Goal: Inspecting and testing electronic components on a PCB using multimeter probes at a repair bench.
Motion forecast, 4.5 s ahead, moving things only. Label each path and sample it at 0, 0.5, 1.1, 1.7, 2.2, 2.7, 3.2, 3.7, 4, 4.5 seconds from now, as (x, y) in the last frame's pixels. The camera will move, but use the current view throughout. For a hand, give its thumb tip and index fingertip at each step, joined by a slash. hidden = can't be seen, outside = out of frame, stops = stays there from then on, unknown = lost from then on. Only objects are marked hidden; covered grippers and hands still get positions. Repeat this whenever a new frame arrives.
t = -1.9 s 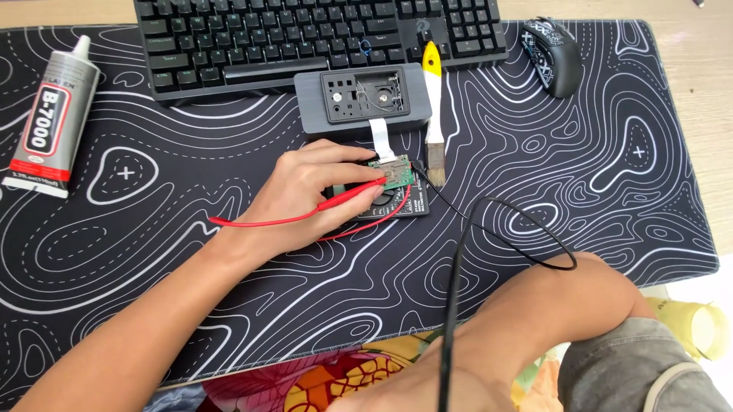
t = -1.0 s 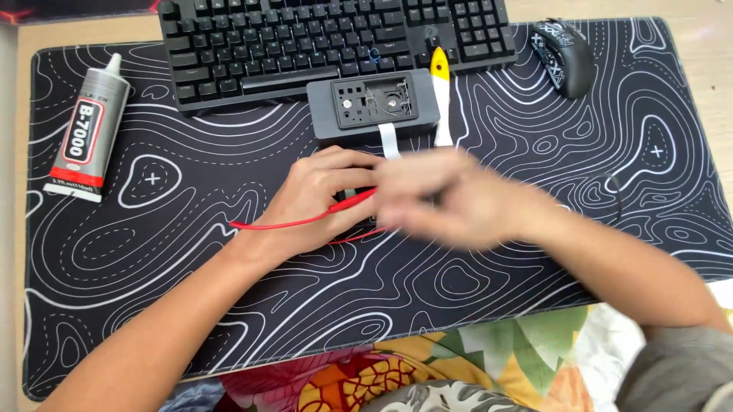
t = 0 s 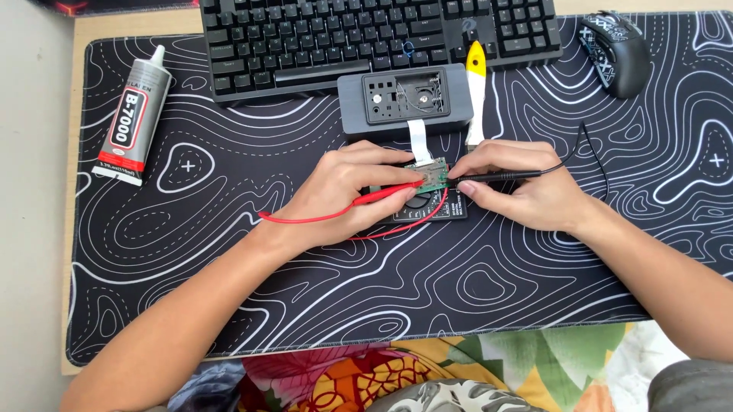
red multimeter probe: (385, 192) (390, 189) (389, 190) (389, 189) (385, 186) (428, 136) (396, 185) (395, 191) (391, 194) (407, 191)
black multimeter probe: (496, 176) (496, 173) (496, 174) (496, 174) (497, 173) (541, 166) (504, 194) (501, 189) (542, 245) (658, 404)
small green circuit board: (427, 176) (430, 174) (431, 175) (433, 175) (431, 175) (470, 146) (446, 171) (443, 174) (440, 176) (454, 174)
left hand: (408, 189)/(421, 177) (409, 187)/(424, 173) (413, 188)/(425, 174) (411, 188)/(423, 176) (407, 188)/(420, 177) (439, 153)/(451, 149) (418, 193)/(428, 173) (417, 199)/(426, 178) (414, 201)/(424, 178) (426, 193)/(437, 174)
right hand: (463, 179)/(453, 173) (461, 178)/(451, 170) (463, 179)/(453, 171) (463, 180)/(454, 172) (466, 180)/(455, 173) (507, 172)/(502, 154) (474, 199)/(467, 180) (472, 200)/(464, 183) (469, 244)/(456, 239) (507, 349)/(509, 338)

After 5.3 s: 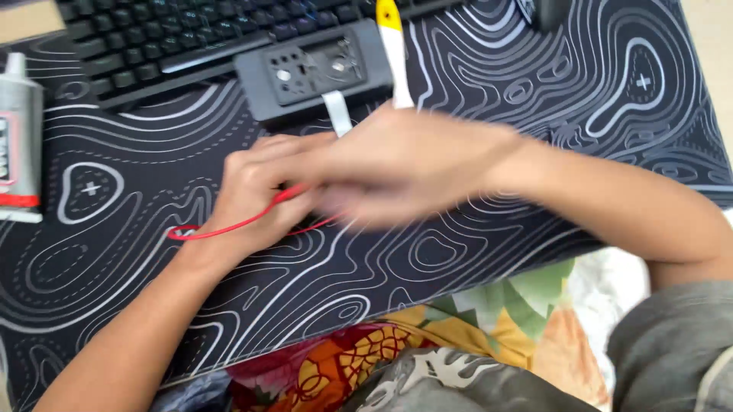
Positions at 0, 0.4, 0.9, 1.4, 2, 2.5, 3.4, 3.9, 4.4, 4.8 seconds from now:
red multimeter probe: (292, 192) (296, 182) (297, 178) (297, 178) (300, 176) (299, 176) (295, 177) (300, 178) (292, 173) (297, 178)
black multimeter probe: (444, 185) (410, 132) (421, 128) (423, 126) (420, 127) (420, 131) stops
left hand: (330, 185)/(338, 154) (320, 174)/(333, 156) stops
right hand: (339, 214)/(318, 209) (381, 146)/(370, 142) (392, 141)/(381, 133) (393, 142)/(382, 132) (390, 143)/(377, 133) (388, 146)/(378, 135) stops

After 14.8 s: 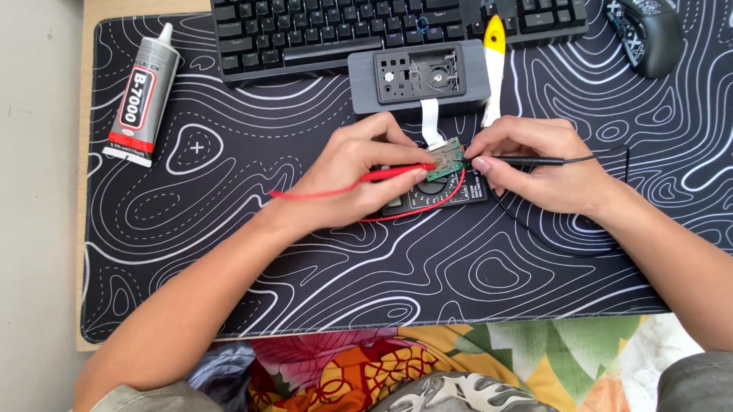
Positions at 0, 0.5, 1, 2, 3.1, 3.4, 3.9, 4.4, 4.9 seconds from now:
black multimeter probe: (517, 160) (516, 160) (517, 159) (515, 166) (513, 159) (515, 156) (506, 140) stops
right hand: (481, 166)/(475, 156) (481, 165)/(474, 156) (482, 161)/(473, 154) (481, 168)/(473, 159) (476, 160)/(471, 151) (478, 156)/(473, 148) (475, 160)/(466, 151) (476, 157)/(474, 140) (474, 158)/(470, 141)

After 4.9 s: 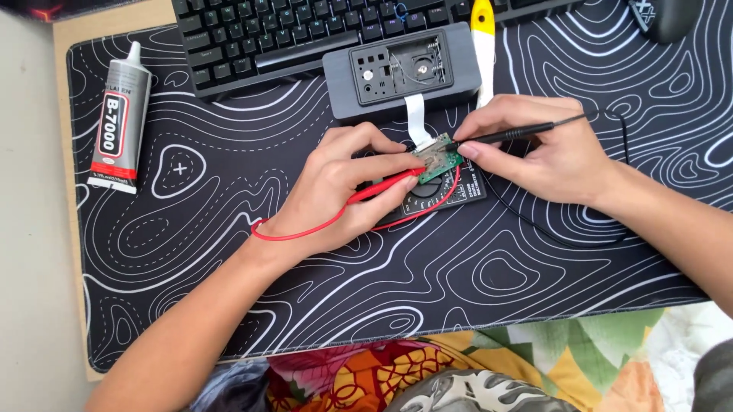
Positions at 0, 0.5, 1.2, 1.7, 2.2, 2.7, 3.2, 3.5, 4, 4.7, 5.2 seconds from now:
black multimeter probe: (506, 135) (504, 125) (507, 119) (502, 122) (501, 123) (504, 121) (507, 117) (509, 114) (509, 112) stops
right hand: (469, 152)/(463, 134) (471, 150)/(462, 130) (475, 146)/(471, 129) (472, 150)/(465, 130) (471, 150)/(465, 133) (475, 146)/(469, 129) (477, 143)/(472, 128) (475, 142)/(472, 125) (476, 136)/(473, 123) stops

